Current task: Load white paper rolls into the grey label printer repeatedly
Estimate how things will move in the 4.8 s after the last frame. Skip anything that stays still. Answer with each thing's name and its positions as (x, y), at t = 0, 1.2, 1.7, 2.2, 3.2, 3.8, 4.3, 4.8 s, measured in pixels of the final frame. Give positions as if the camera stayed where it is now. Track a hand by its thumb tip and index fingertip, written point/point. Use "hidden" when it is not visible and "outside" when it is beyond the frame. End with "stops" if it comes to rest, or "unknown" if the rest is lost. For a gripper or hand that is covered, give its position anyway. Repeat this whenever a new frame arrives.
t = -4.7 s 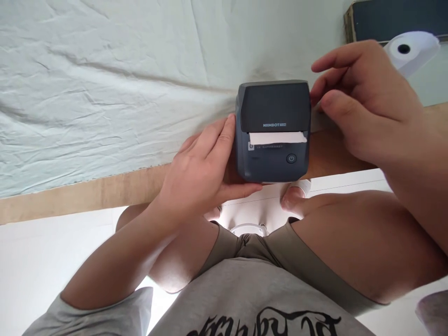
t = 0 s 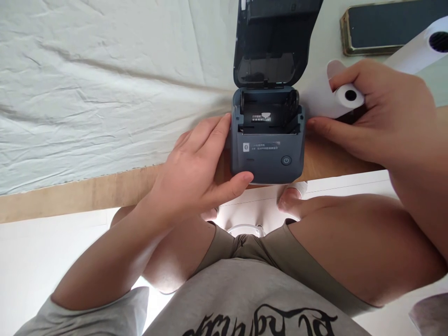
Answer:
thick white paper roll with small core: (332, 99) (321, 98) (318, 94) (285, 100) (264, 122) (267, 130) (268, 145) (268, 145)
left hand: (254, 176)/(240, 119) (247, 175)/(243, 117) (248, 175)/(239, 116) (247, 177)/(244, 114) (250, 174)/(255, 135) (241, 175)/(258, 165) (239, 175)/(261, 161) (247, 175)/(245, 119)
right hand: (300, 115)/(310, 98) (309, 115)/(302, 79) (299, 120)/(293, 80) (301, 94)/(264, 83) (271, 128)/(268, 135) unknown

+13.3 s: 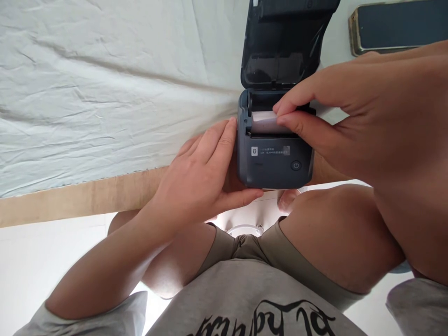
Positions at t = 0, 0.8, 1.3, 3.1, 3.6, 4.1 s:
thin white paper roll with wide core: (270, 121) (277, 132) (276, 141) stops
left hand: (261, 193)/(242, 118) (256, 186)/(270, 144) (254, 186)/(267, 145) (254, 186)/(241, 117) (259, 189)/(237, 118) (264, 190)/(243, 118)
right hand: (286, 97)/(276, 122) (291, 104)/(295, 34) (312, 88)/(331, 113) unknown

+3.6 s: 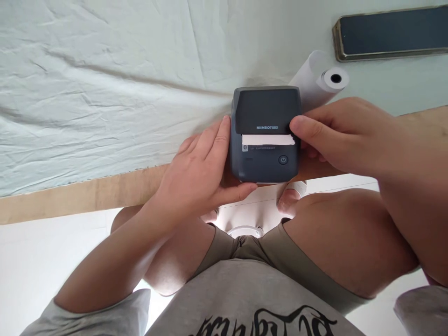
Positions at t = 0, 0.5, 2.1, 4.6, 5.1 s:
grey label printer with hinged lid: (265, 134) (265, 134) (267, 128) stops
left hand: (252, 185)/(231, 119) (257, 186)/(237, 119) (255, 174)/(237, 123) (256, 171)/(232, 110) (258, 172)/(232, 112)
right hand: (291, 122)/(310, 149) (295, 123)/(315, 142) (286, 81)/(277, 79) (334, 101)/(353, 42) (308, 112)/(297, 80)

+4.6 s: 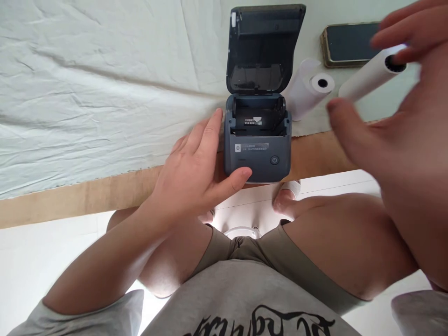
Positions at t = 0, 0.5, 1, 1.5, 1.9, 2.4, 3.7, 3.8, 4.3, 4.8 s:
thick white paper roll with small core: (309, 91) (305, 95) (305, 97) (303, 99) (304, 94) hidden (255, 128) (256, 130) (259, 137) (260, 153)
left hand: (250, 172)/(226, 112) (252, 173)/(226, 114) (251, 175)/(230, 115) (252, 176)/(230, 115) (253, 175)/(230, 115) (252, 175)/(232, 114) (250, 180)/(254, 133) (247, 177)/(256, 138) (247, 178)/(255, 168) (246, 176)/(255, 161)
right hand: (322, 104)/(337, 50) (299, 114)/(288, 84) (296, 117)/(290, 81) (293, 120)/(282, 91) (293, 118)/(285, 78) unknown

